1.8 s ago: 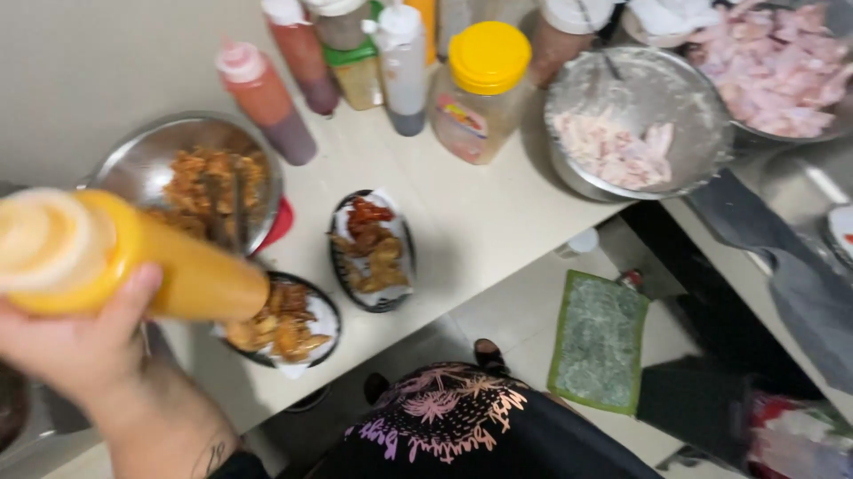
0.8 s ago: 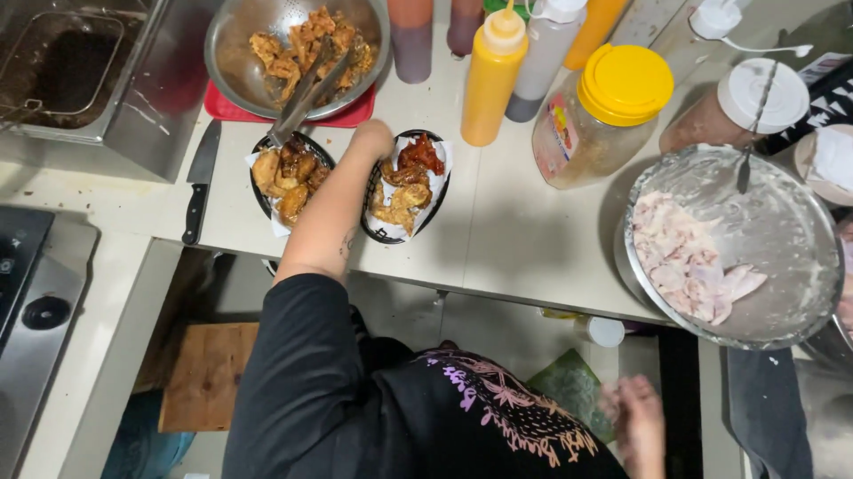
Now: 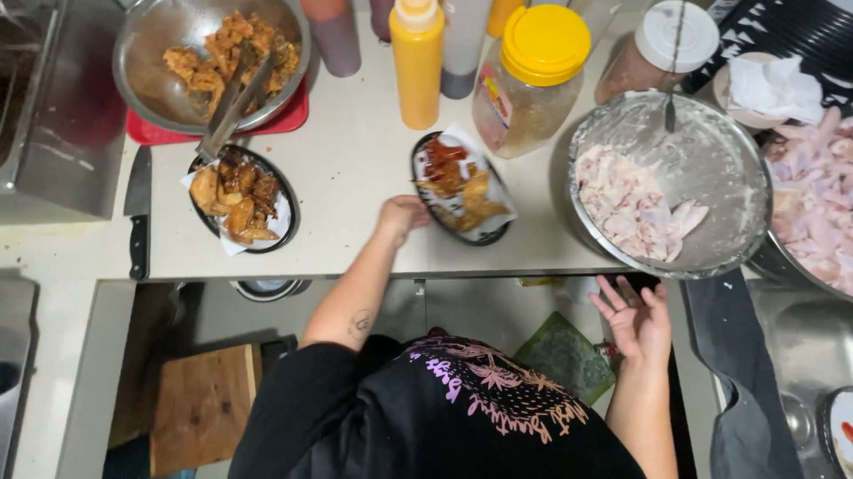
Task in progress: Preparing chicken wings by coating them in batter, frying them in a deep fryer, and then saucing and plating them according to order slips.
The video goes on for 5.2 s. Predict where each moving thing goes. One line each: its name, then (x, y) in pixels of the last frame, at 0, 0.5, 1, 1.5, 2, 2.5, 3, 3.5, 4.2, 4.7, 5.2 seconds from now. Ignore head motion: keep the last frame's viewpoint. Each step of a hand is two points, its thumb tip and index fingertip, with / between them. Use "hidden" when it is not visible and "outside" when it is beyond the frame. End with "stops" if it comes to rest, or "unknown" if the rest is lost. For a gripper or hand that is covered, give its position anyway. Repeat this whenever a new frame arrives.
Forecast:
black basket of glazed wings: (241, 198) (241, 198) (240, 216) (344, 141) (346, 123) stops
black-handled kitchen knife: (139, 210) (139, 210) (139, 210) (139, 210) (139, 210) (142, 209) (32, 327) (13, 305) outside stops
steel bowl of battered raw wings: (669, 184) (666, 189) (670, 191) (666, 189) (669, 184) (610, 213) (390, 252) (186, 237) (160, 226) (172, 202) (179, 194)
steel tongs with crusted tips: (235, 106) (235, 106) (235, 106) (235, 106) (235, 106) (235, 106) (235, 106) (235, 106) (246, 71) (64, 34) (31, 237)
left hand: (419, 207)/(420, 200) (249, 271)/(254, 266) (260, 260)/(264, 268) (334, 185)/(336, 189) (246, 220)/(227, 218) (142, 236)/(142, 239) (81, 377)/(59, 350) (99, 335)/(61, 321) (244, 84)/(231, 97) (57, 123)/(21, 108) outside
right hand: (645, 290)/(657, 286) (659, 259)/(637, 241) (654, 289)/(644, 291) (641, 261)/(628, 253) (641, 234)/(637, 218) (577, 241)/(572, 229) (445, 329)/(446, 308) (238, 270)/(245, 270) (251, 242)/(249, 236) (242, 197)/(238, 199) (266, 201)/(267, 167)

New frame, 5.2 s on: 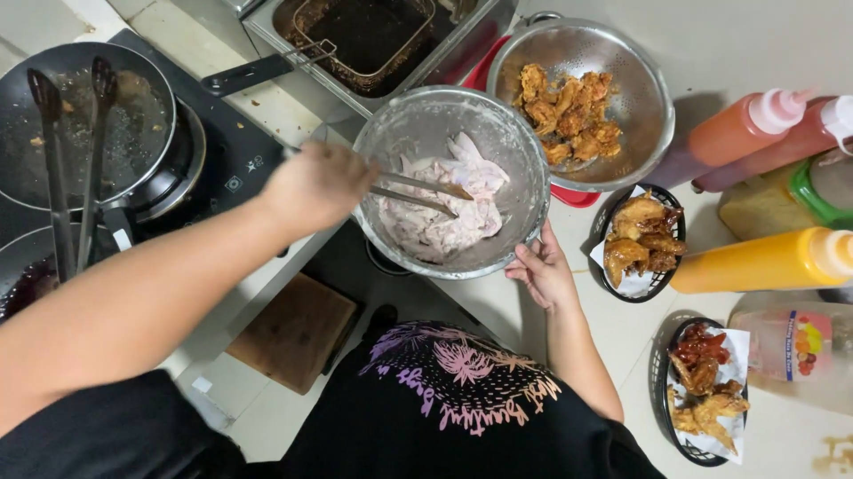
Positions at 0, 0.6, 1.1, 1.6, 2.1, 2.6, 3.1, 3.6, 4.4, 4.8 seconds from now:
steel tongs with crusted tips: (400, 189) (429, 191) (445, 200) (428, 166) (393, 176) (362, 163) (379, 181) (352, 124) (317, 30) (337, 28)
battered raw chicken wing: hidden hidden (473, 166) (513, 143) (486, 159) (479, 165) (472, 165) (440, 115) (381, 22) hidden
left hand: (356, 184)/(356, 172) (379, 200)/(368, 187) (394, 218)/(397, 200) (383, 200)/(368, 187) (347, 205)/(334, 190) (306, 198)/(296, 172) (338, 195)/(337, 197) (298, 157)/(299, 136) (269, 71)/(258, 63) (277, 63)/(248, 34)
right hand: (522, 250)/(539, 219) (522, 253)/(541, 221) (513, 256)/(540, 225) (512, 258)/(540, 228) (514, 261)/(541, 230) (514, 260)/(541, 229) (512, 260)/(540, 229) (513, 261)/(541, 231) (510, 261)/(540, 232) (506, 264)/(538, 230)

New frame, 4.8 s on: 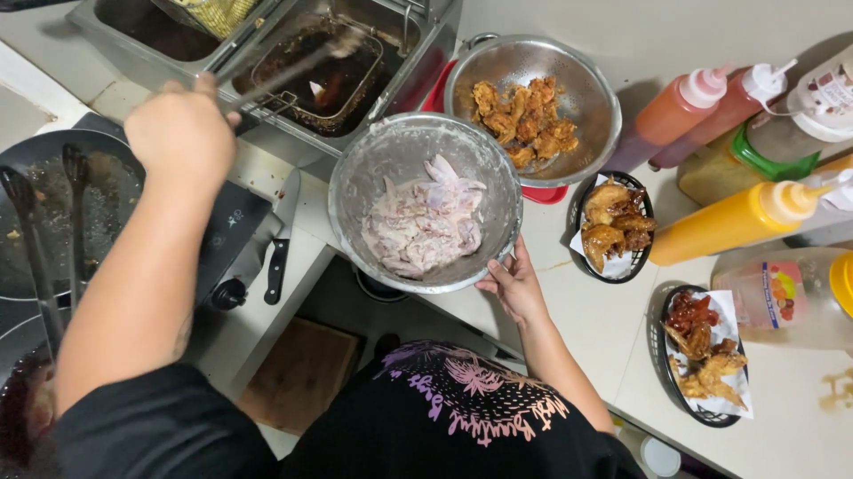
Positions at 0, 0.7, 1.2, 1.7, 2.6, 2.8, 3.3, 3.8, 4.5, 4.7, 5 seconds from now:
steel tongs with crusted tips: (291, 73) (402, 200) (279, 91) (315, 85) (365, 163) (291, 94) (292, 67) (419, 212) (296, 117) (280, 117) (314, 104)
battered raw chicken wing: hidden (460, 196) (318, 66) hidden hidden hidden hidden hidden hidden hidden hidden
battered raw chicken wing: hidden hidden hidden (446, 180) (443, 163) (376, 61) hidden hidden hidden hidden hidden
battered raw chicken wing: hidden hidden hidden hidden hidden hidden (466, 194) (472, 205) (350, 57) (327, 87) hidden
left hand: (238, 114)/(207, 92) (366, 226)/(350, 215) (257, 132)/(246, 131) (271, 119)/(238, 129) (313, 194)/(307, 181) (249, 137)/(233, 134) (254, 105)/(220, 104) (373, 231)/(358, 224) (274, 177)/(260, 175) (258, 156)/(235, 161) (272, 157)/(233, 136)

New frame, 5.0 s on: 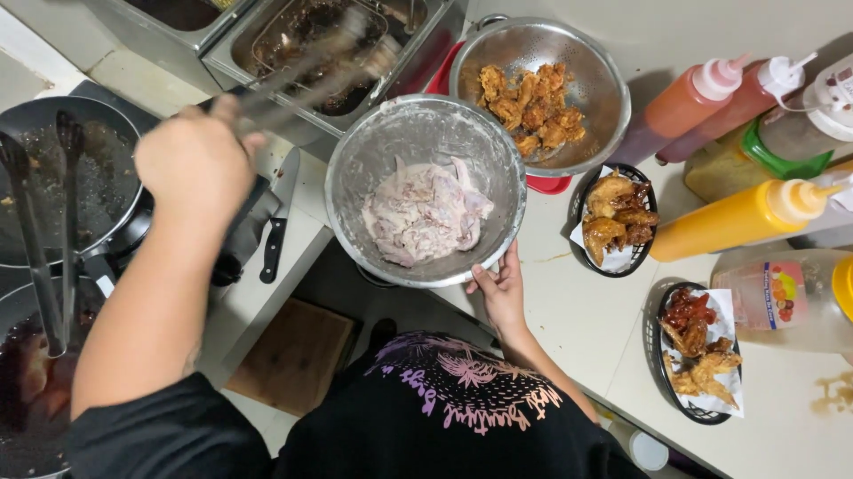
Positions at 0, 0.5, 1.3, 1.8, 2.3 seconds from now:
steel tongs with crusted tips: (309, 80) (400, 196) (310, 100) (332, 67) (407, 202)
battered raw chicken wing: hidden (460, 178) (362, 15) hidden hidden
left hand: (264, 132)/(226, 109) (356, 221)/(348, 209) (285, 160)/(285, 165) (284, 113)/(257, 80) (352, 212)/(358, 202)

